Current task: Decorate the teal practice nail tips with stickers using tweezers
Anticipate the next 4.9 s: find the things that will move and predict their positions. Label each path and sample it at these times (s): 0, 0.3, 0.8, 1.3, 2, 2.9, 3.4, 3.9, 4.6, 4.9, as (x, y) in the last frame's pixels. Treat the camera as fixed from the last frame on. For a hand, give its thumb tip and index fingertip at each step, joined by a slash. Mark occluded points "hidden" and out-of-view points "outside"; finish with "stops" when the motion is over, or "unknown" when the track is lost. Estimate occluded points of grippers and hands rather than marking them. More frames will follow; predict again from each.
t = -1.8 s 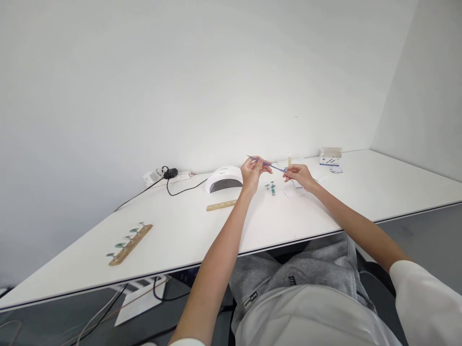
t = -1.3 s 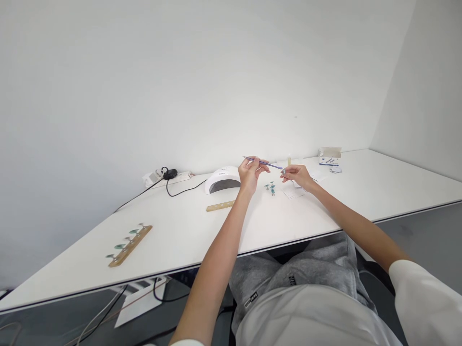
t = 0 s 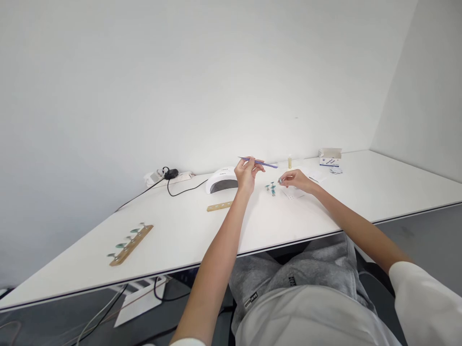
purple tweezers: (258, 162) (259, 163) (260, 163) (260, 164) (259, 164) (255, 172) stops
teal nail tip on a small stand: (280, 181) (275, 194) (274, 204) stops
white nail sticker sheet: (294, 192) (294, 192) (294, 192) (294, 192) (294, 192) (294, 192) (294, 192) (294, 192) (294, 191) (296, 183)
right hand: (280, 184)/(280, 183) (276, 199)/(274, 196) (274, 211)/(273, 207) (277, 212)/(274, 208) (287, 178)/(287, 181) (310, 173)/(306, 174) (300, 182)/(306, 174) unknown

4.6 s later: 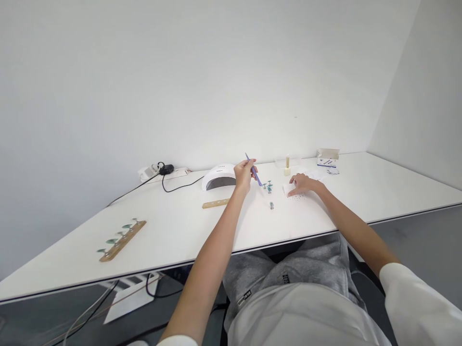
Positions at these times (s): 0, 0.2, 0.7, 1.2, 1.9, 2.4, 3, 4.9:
purple tweezers: (254, 171) (254, 171) (266, 166) (264, 167) (271, 175) stops
white nail sticker sheet: (291, 190) (293, 182) (283, 174) (283, 169) (282, 171) (281, 173) (280, 173) hidden
left hand: (254, 159)/(256, 161) (254, 158)/(256, 161) (277, 169)/(272, 171) (272, 166)/(270, 167) (274, 174)/(273, 176) stops
right hand: (289, 196)/(291, 184) (290, 180)/(292, 175) (283, 168)/(286, 170) (281, 169)/(282, 171) unknown

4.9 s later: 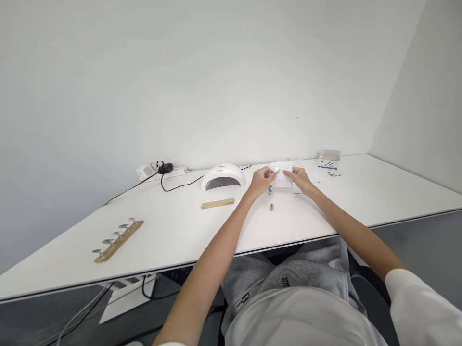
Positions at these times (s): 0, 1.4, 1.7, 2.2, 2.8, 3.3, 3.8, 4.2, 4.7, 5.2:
teal nail tip on a small stand: (272, 207) (272, 207) (272, 208) (272, 207) (282, 184) (281, 182) stops
left hand: (277, 173)/(274, 177) (266, 174)/(268, 176) (266, 173)/(267, 175) (266, 172)/(267, 175) (270, 176)/(269, 180) (272, 184)/(271, 186) (273, 184)/(272, 186) stops

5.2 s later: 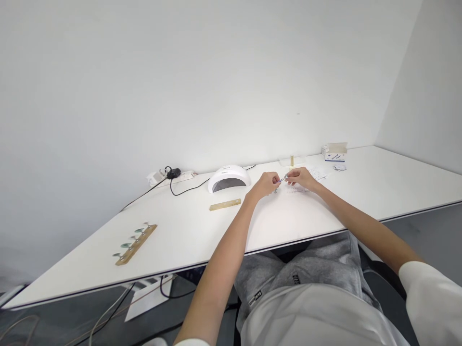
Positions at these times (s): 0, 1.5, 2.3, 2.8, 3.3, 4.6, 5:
purple tweezers: (278, 181) (277, 181) (266, 167) stops
left hand: (280, 184)/(278, 185) (278, 183)/(277, 185) (267, 157)/(263, 162) (272, 161)/(268, 163) stops

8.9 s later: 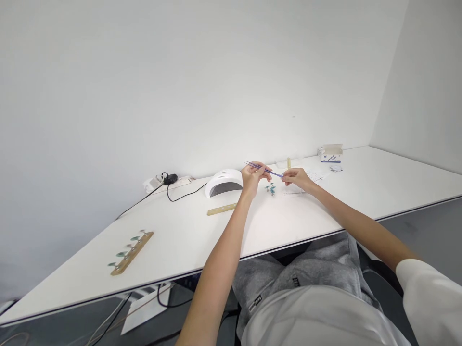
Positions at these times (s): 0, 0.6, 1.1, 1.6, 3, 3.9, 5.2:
purple tweezers: (264, 169) (264, 170) (264, 169) (263, 169) (256, 166) (258, 184) (249, 193)
left hand: (268, 165)/(264, 167) (267, 165)/(263, 167) (269, 165)/(265, 167) (268, 165)/(263, 167) (260, 163)/(257, 162) (259, 185)/(258, 185) (284, 173)/(278, 177)

